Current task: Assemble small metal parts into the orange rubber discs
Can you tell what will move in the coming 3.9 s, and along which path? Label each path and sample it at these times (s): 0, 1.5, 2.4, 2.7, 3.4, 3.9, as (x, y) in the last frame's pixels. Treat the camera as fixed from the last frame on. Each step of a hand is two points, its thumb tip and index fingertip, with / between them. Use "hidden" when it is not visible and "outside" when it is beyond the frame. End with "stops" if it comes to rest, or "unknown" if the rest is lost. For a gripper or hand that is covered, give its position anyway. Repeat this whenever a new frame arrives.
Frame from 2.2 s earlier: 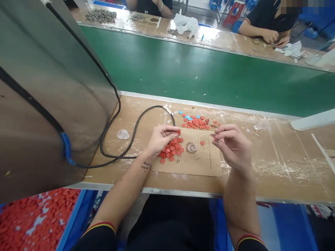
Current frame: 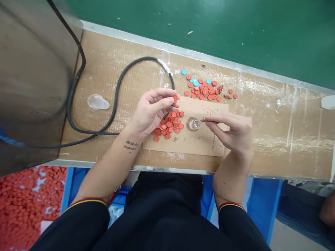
orange rubber disc: (174, 99) (176, 102) (191, 117) (194, 120) stops
small metal part with red piece: (206, 121) (198, 123) (234, 123) (243, 124) (241, 125) (219, 129)
left hand: (178, 98)/(173, 95) (178, 100)/(173, 98) (195, 121)/(192, 112) (197, 126)/(191, 117) (198, 127)/(192, 116) (198, 128)/(194, 118)
right hand: (206, 121)/(203, 125) (202, 125)/(199, 129) (237, 128)/(236, 123) (248, 129)/(242, 126) (242, 133)/(236, 128) (213, 134)/(223, 130)

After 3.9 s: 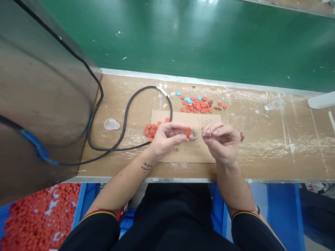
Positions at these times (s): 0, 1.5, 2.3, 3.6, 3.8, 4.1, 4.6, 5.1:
orange rubber disc: (187, 132) (189, 133) (190, 134) (196, 136) (196, 136) (196, 136) stops
small metal part with red piece: (207, 136) (196, 134) (195, 135) (200, 138) (200, 138) (200, 139) stops
left hand: (190, 137)/(186, 130) (190, 132)/(187, 134) (190, 134)/(189, 136) (187, 144)/(196, 137) (188, 145)/(195, 138) (189, 145)/(196, 138) (188, 146)/(195, 138) (187, 146)/(196, 141)
right hand: (203, 141)/(211, 137) (193, 137)/(198, 133) (192, 138)/(196, 139) (197, 141)/(203, 142) (196, 142)/(203, 142) (197, 142)/(205, 142) (198, 143)/(206, 143) (200, 147)/(201, 152)

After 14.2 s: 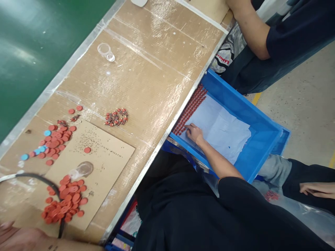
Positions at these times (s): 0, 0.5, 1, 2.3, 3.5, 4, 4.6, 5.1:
small metal part with red piece: hidden hidden hidden (119, 119) (40, 156) (37, 164) (43, 178) (60, 181)
right hand: (188, 130)/(184, 126) (192, 128)/(187, 126) (141, 143)/(134, 137) (123, 122)/(123, 120) (34, 162)/(45, 148) (39, 169)/(35, 158) (48, 178)/(37, 175) (64, 178)/(56, 182)

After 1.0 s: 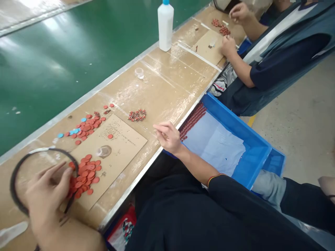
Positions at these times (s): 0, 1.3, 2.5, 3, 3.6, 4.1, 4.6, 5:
orange rubber disc: hidden hidden (40, 173) (29, 177) (30, 178) (31, 174) (35, 174) (26, 177)
small metal part with red piece: hidden (138, 117) (90, 127) (86, 133) (85, 144) (90, 153) stops
left hand: (71, 167)/(74, 157) (60, 174)/(67, 165) (40, 173)/(40, 171) (25, 178)/(31, 173) (28, 177)/(22, 178) (31, 175)/(26, 175) (33, 174)/(28, 175) (11, 180)/(19, 179)
right hand: (156, 131)/(152, 127) (141, 120)/(140, 119) (88, 130)/(94, 123) (86, 137)/(86, 128) (87, 146)/(82, 142) (94, 152)/(88, 153) (96, 153)/(91, 155) (95, 154)/(92, 156)

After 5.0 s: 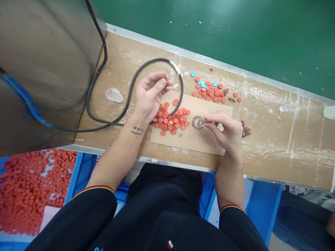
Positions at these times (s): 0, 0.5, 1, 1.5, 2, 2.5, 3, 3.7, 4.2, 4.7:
orange rubber disc: (167, 82) (162, 76) (165, 79) (198, 109) (208, 122) (207, 124) (179, 90) (176, 88) (177, 87) (182, 92)
small metal part with red piece: (204, 121) (204, 122) (204, 121) (232, 122) (235, 125) (233, 127) (211, 119) (203, 120) (204, 120) (215, 119)
left hand: (168, 76)/(164, 77) (161, 73)/(159, 74) (165, 76)/(163, 75) (199, 114)/(197, 102) (209, 130)/(208, 120) (209, 130)/(208, 120) (182, 92)/(178, 86) (177, 86)/(173, 83) (179, 88)/(174, 84) (185, 95)/(181, 89)
right hand: (205, 123)/(204, 123) (204, 123)/(204, 123) (204, 123)/(202, 122) (229, 126)/(236, 123) (229, 129)/(238, 127) (229, 130)/(240, 133) (212, 121)/(210, 120) (204, 122)/(201, 122) (205, 122)/(202, 122) (213, 123)/(217, 122)

